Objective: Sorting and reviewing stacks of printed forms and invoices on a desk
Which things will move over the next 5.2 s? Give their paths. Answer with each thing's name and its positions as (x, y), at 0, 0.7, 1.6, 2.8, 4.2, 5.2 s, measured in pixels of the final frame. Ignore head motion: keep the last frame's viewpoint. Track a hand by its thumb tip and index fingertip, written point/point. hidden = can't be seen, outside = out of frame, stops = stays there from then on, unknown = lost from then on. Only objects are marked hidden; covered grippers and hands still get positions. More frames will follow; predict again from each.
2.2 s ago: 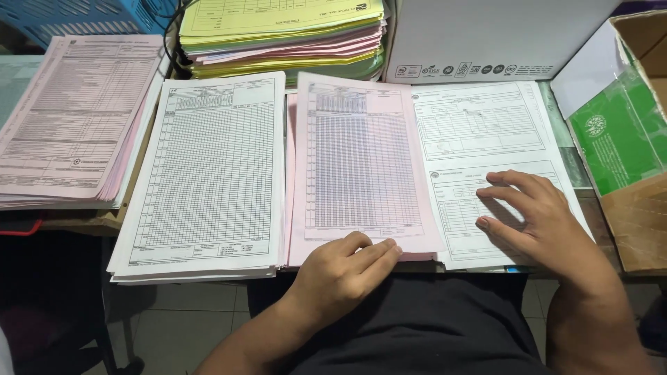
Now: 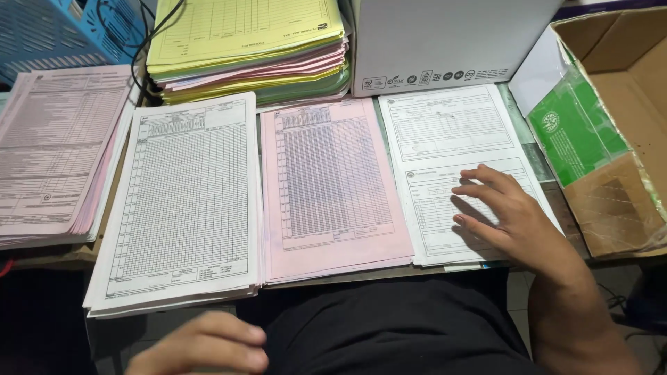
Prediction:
white form with dense grid: (183, 197) (173, 194) (268, 170) (451, 169) stops
left hand: outside/(245, 359) (176, 299)/(180, 283) (310, 270)/(317, 260) (365, 268)/(359, 239) (366, 269)/(360, 240) (267, 291)/(256, 270)
right hand: (459, 221)/(454, 196) (475, 225)/(463, 201) (426, 245)/(426, 219) (545, 239)/(527, 210) (522, 219)/(504, 214) (445, 217)/(448, 202)

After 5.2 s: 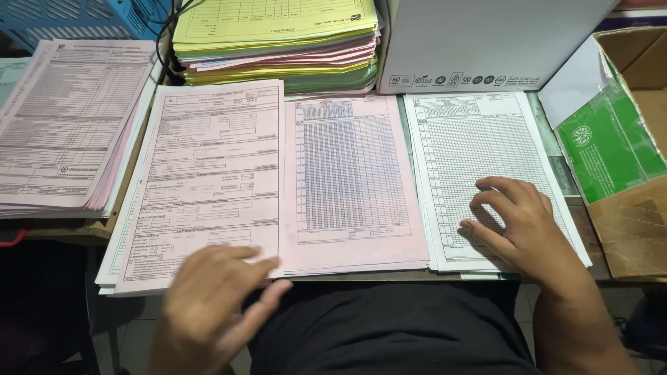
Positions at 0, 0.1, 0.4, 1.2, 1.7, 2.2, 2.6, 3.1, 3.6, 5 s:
pink form with dark printed sections: (211, 181) (211, 181) (211, 181) (210, 175) (209, 173) (340, 182) (356, 179) (352, 174) (348, 175) (351, 179)
left hand: (285, 286)/(278, 265) (252, 281)/(244, 254) (223, 295)/(218, 265) (211, 266)/(210, 252) (192, 237)/(182, 232) (360, 276)/(366, 272) (376, 246)/(384, 248) (370, 236)/(377, 239) (362, 242)/(372, 240) (200, 283)/(214, 261)
right hand: (468, 226)/(472, 210) (467, 228)/(472, 211) (468, 227)/(472, 210) (465, 232)/(470, 214) (465, 231)/(470, 212) (465, 230)/(470, 212) (465, 230)/(470, 211) (464, 229)/(470, 208) (465, 229)/(470, 208) (469, 248)/(463, 222)

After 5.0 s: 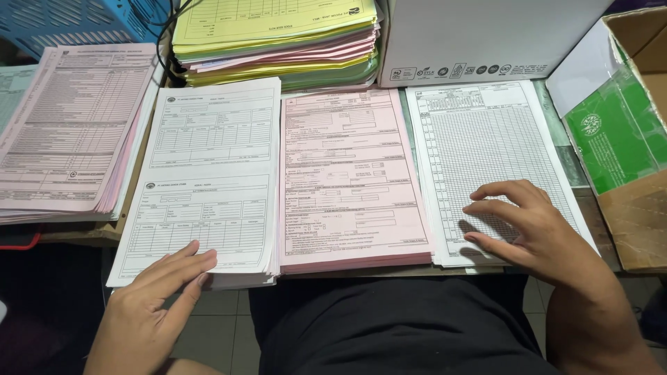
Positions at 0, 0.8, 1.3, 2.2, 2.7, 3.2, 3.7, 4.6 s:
white form with two tables: (207, 175) (210, 175) (215, 166) (396, 174) (482, 162) (487, 165) (487, 169) (492, 162)
left hand: (202, 283)/(215, 260) (171, 260)/(178, 248) (249, 264)/(251, 258) (406, 257)/(418, 249) (358, 240)/(357, 234) (362, 240)/(352, 231) stops
right hand: (472, 241)/(466, 215) (469, 245)/(460, 224) (475, 238)/(463, 213) (477, 246)/(477, 239) (578, 217)/(569, 209) (561, 240)/(556, 237) (561, 257)/(562, 252) (501, 239)/(513, 210)

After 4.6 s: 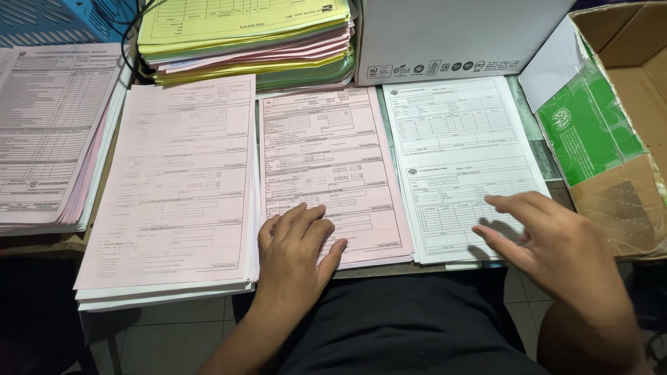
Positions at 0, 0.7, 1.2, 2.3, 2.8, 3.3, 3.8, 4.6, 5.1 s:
pink form with faded print: (177, 176) (177, 176) (177, 170) (331, 167) (325, 167) (331, 168) stops
left hand: (342, 242)/(332, 231) (180, 298)/(181, 274) (155, 260)/(152, 253) (354, 223)/(365, 223) (350, 227)/(364, 222) (354, 228)/(365, 222) (350, 236)/(351, 235) (350, 275)/(331, 254) (210, 297)/(207, 260)
right hand: (478, 235)/(489, 206) (441, 216)/(438, 177) (441, 217)/(438, 177) (441, 218)/(438, 179) (441, 218)/(438, 179) (440, 218)/(438, 179) (442, 218)/(438, 179) (445, 223)/(442, 197) (441, 234)/(438, 222)

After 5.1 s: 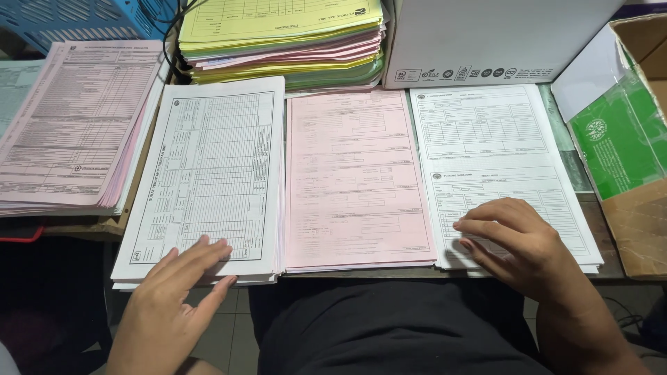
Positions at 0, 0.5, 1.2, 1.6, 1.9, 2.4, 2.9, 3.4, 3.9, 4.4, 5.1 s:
white form with landscape table: (211, 175) (211, 173) (212, 176) (218, 173) (216, 169) (432, 143) (514, 148) (503, 165) (499, 176) (497, 176) (508, 171)
left hand: (232, 287)/(231, 251) (211, 262)/(199, 242) (207, 257)/(204, 241) (220, 263)/(209, 243) (188, 220)/(178, 218) (418, 274)/(422, 276) (382, 248)/(382, 222) (382, 250)/(379, 229) stops
right hand: (461, 241)/(458, 229) (472, 236)/(465, 220) (477, 234)/(464, 216) (475, 236)/(463, 217) (469, 237)/(459, 218) (466, 256)/(455, 239) (610, 205)/(622, 194) (605, 191)/(626, 193) (644, 237)/(660, 178) (466, 274)/(461, 231) (480, 268)/(469, 255)

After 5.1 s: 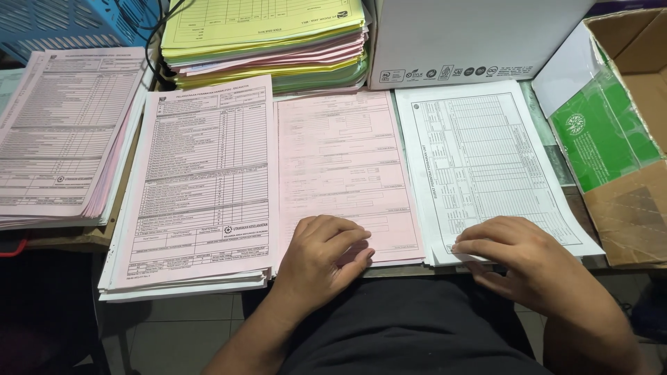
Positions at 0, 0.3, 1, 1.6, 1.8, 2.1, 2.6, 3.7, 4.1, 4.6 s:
left hand: (372, 252)/(367, 236) (384, 257)/(384, 239) (412, 272)/(411, 239) (419, 283)/(408, 239) (420, 283)/(410, 238) (419, 283)/(409, 238) (417, 286)/(411, 240) (421, 288)/(415, 238) (239, 283)/(226, 235) (181, 281)/(184, 266)
right hand: (466, 265)/(455, 252) (449, 257)/(444, 237) (428, 245)/(420, 233) (428, 244)/(422, 234) (426, 243)/(414, 228) (426, 242)/(419, 228) (473, 273)/(469, 239) (452, 236)/(444, 200) (435, 240)/(428, 210) (435, 240)/(429, 211)

